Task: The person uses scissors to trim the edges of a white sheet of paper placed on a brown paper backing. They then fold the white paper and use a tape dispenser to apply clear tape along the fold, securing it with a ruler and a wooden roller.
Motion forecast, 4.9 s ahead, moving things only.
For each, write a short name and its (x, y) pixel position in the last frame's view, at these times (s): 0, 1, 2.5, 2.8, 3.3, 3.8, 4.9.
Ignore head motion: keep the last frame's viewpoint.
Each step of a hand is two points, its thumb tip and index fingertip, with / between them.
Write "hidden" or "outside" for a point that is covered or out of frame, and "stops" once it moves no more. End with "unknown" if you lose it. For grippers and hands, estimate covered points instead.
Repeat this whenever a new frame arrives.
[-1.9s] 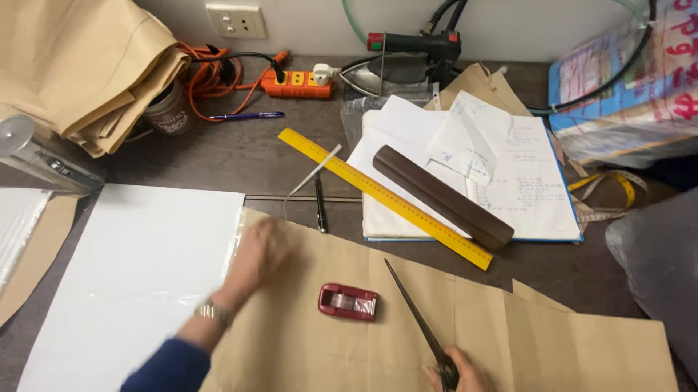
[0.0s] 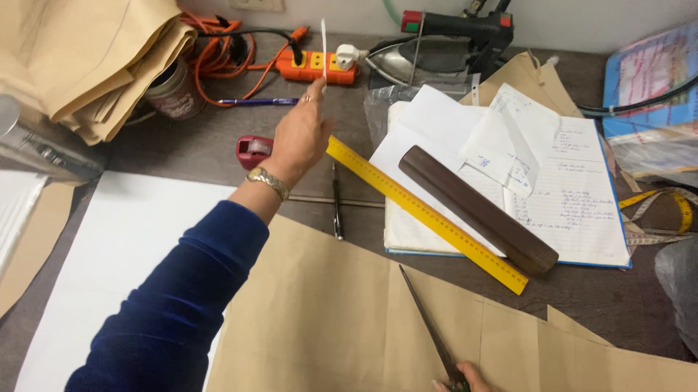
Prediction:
large dark scissors: (447, 362) (372, 363) (375, 338) (376, 268) (391, 243) (353, 234) (317, 253)
thin white paper strip: (324, 60) (322, 92) stops
joined white and brown paper pattern: (294, 338) (317, 317) (303, 365) (304, 363) (283, 356) stops
left hand: (328, 124)/(323, 80) outside (188, 359)/(172, 336) (283, 315)/(280, 289) (364, 274)/(371, 263) (371, 283)/(377, 284) (374, 310)/(379, 298)
right hand: (434, 383)/(451, 373) (371, 390)/(381, 372) (366, 358)/(380, 349) (360, 284)/(376, 273) (384, 258)/(397, 253) (349, 251)/(360, 248) (305, 253)/(315, 247)

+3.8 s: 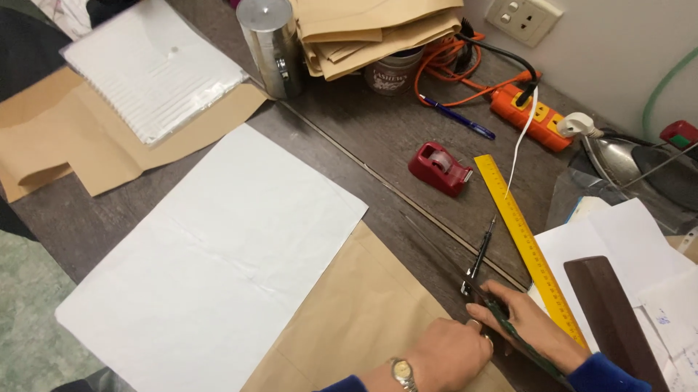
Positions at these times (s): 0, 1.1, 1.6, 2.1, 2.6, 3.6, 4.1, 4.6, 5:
large dark scissors: (480, 294) (441, 290) (438, 291) (428, 285) (422, 277) (420, 274) (421, 274) (424, 277) (417, 270)
left hand: (471, 353)/(473, 356) outside/(491, 383) (319, 220)/(307, 186) (328, 230)/(316, 189) stops
right hand: (467, 307)/(479, 311) (438, 286)/(431, 279) (439, 287)/(438, 281) (432, 294)/(438, 279) (424, 290)/(432, 274) (425, 295)/(431, 273) (421, 288)/(433, 274) (428, 295)/(432, 277) (416, 274)/(424, 267)

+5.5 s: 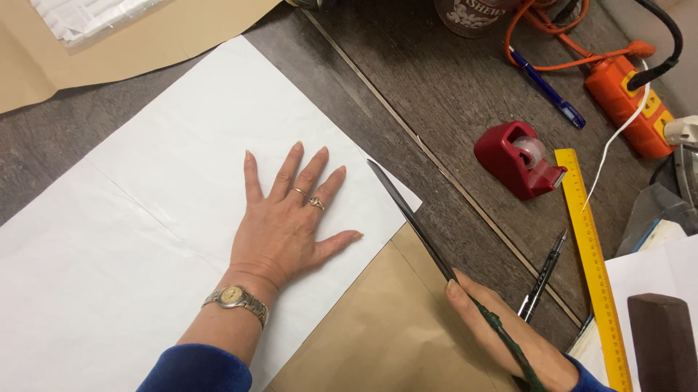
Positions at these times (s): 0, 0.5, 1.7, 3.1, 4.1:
large dark scissors: (449, 277) (446, 270) (433, 249) outside outside
triangular white paper offcut: hidden hidden (403, 191) (403, 191) (557, 148)
left hand: (360, 235)/(345, 169) (360, 234)/(340, 167) (362, 233)/(342, 166) (341, 231)/(327, 168) (337, 234)/(327, 171)
right hand: (452, 291)/(459, 271) (448, 284)/(454, 264) (424, 257)/(427, 241) (688, 380)/outside (549, 154)/(553, 146)

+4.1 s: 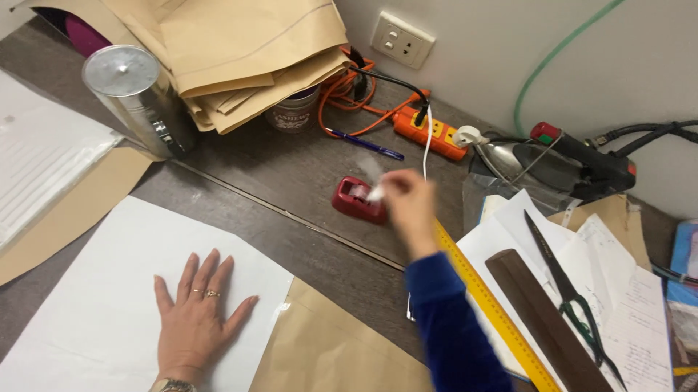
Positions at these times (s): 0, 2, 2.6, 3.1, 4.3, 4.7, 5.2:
joined white and brown paper pattern: (316, 376) outside outside outside outside stops
triangular white paper offcut: (373, 183) (424, 157) stops
clear plastic document folder: (38, 158) (38, 158) (38, 158) (38, 158) (38, 158) (30, 128) (18, 120)
right hand: (382, 184)/(382, 178) outside outside outside/(303, 362) (246, 376)/(277, 339) (241, 377)/(271, 341) (240, 379)/(269, 345)

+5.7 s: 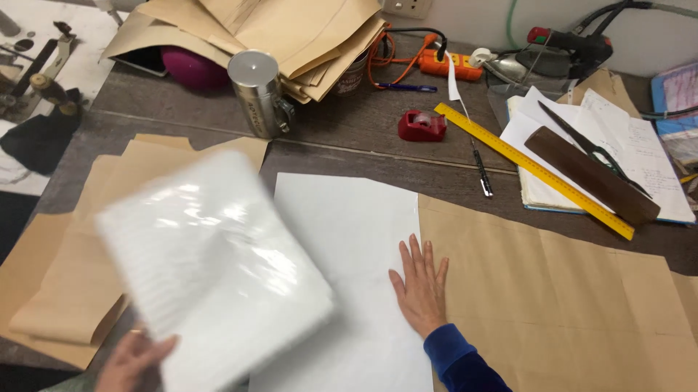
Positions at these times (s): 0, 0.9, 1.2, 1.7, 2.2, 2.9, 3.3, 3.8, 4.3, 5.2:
clear plastic document folder: (216, 272) (307, 301) (312, 299) stops
left hand: (175, 341)/(172, 320) (258, 340)/(257, 327) stops
right hand: (392, 273)/(402, 244) (355, 312)/(335, 273) (417, 288)/(406, 254) (406, 294)/(390, 270) (392, 314)/(382, 306) (391, 319)/(379, 310) (394, 315)/(384, 311) (387, 320)/(381, 315) (388, 320)/(380, 303) (378, 313)/(374, 307)

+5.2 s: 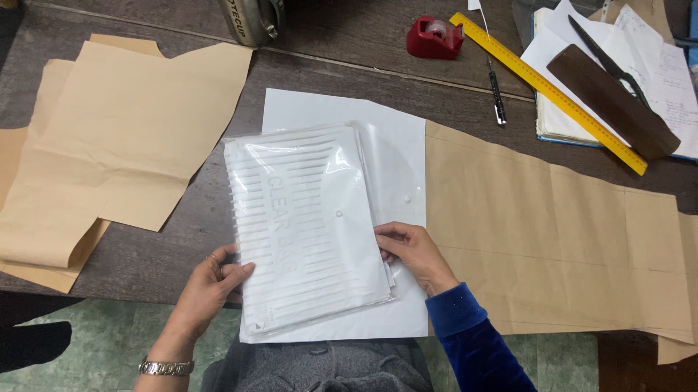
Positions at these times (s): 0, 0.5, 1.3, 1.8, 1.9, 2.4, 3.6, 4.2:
blank white paper sheet: hidden hidden hidden hidden hidden (317, 227) (336, 222) (349, 224)
left hand: (250, 267)/(247, 254) (251, 268)/(248, 254) (250, 267)/(248, 255) (250, 267)/(248, 255) (250, 266)/(248, 254) (249, 267)/(246, 256) (250, 264)/(247, 255) (267, 267)/(273, 249)
right hand: (375, 240)/(371, 234) (373, 242)/(371, 213) (375, 230)/(366, 229) (368, 232)/(367, 237) (370, 230)/(367, 237) (364, 234)/(375, 243) (378, 226)/(388, 219) (390, 223)/(385, 221)

